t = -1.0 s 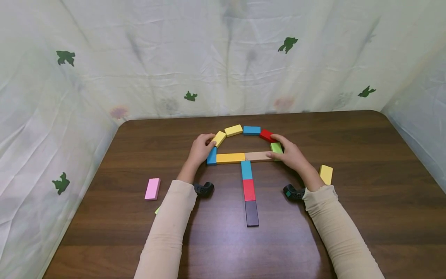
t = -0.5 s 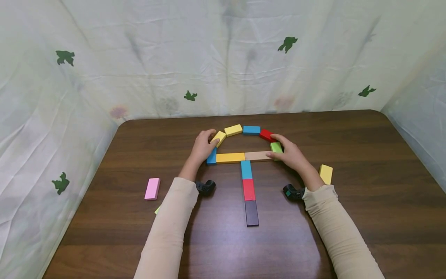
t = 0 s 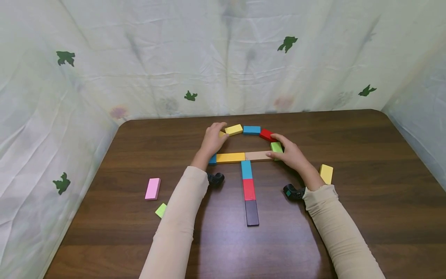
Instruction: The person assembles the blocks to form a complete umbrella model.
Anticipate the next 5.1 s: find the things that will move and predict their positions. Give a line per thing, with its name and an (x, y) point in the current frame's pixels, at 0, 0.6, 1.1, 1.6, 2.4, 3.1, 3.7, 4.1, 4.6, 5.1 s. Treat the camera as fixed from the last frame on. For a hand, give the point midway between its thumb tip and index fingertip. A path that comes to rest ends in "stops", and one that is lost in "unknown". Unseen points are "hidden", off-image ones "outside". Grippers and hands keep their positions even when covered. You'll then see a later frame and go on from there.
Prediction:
left hand: (222, 130) (223, 130) (223, 130) (223, 129) (206, 122) (165, 167) (153, 185) (148, 188) stops
right hand: (262, 144) (262, 144) (262, 144) (262, 143) (266, 135) (299, 154) (315, 168) (316, 173) stops

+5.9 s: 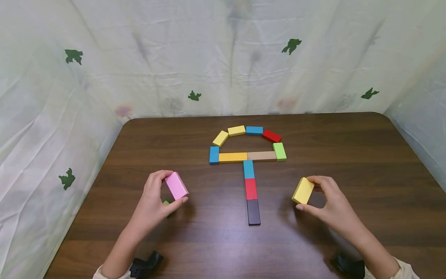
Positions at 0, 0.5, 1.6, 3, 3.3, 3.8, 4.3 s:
pink rectangular block: (176, 186) (201, 201) (219, 219) (223, 221) stops
yellow rectangular block: (303, 191) (280, 217) (263, 242) (252, 242) (251, 241) (250, 239) (249, 237)
left hand: (172, 187) (198, 203) (216, 221) stops
right hand: (296, 194) (273, 221) (255, 246) (250, 237) (248, 237) (248, 235) (247, 231)

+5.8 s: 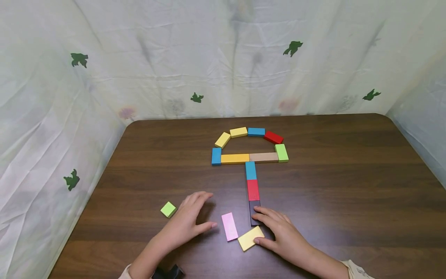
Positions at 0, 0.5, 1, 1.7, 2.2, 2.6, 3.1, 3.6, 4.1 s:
small green square block: (168, 209) (168, 209) (168, 209) (170, 209) (181, 204) (191, 200) (207, 198) (219, 201) (220, 201)
left hand: (208, 209) (181, 196) (169, 205) (168, 210) (178, 205) (188, 202) (203, 198) (215, 200) (216, 199)

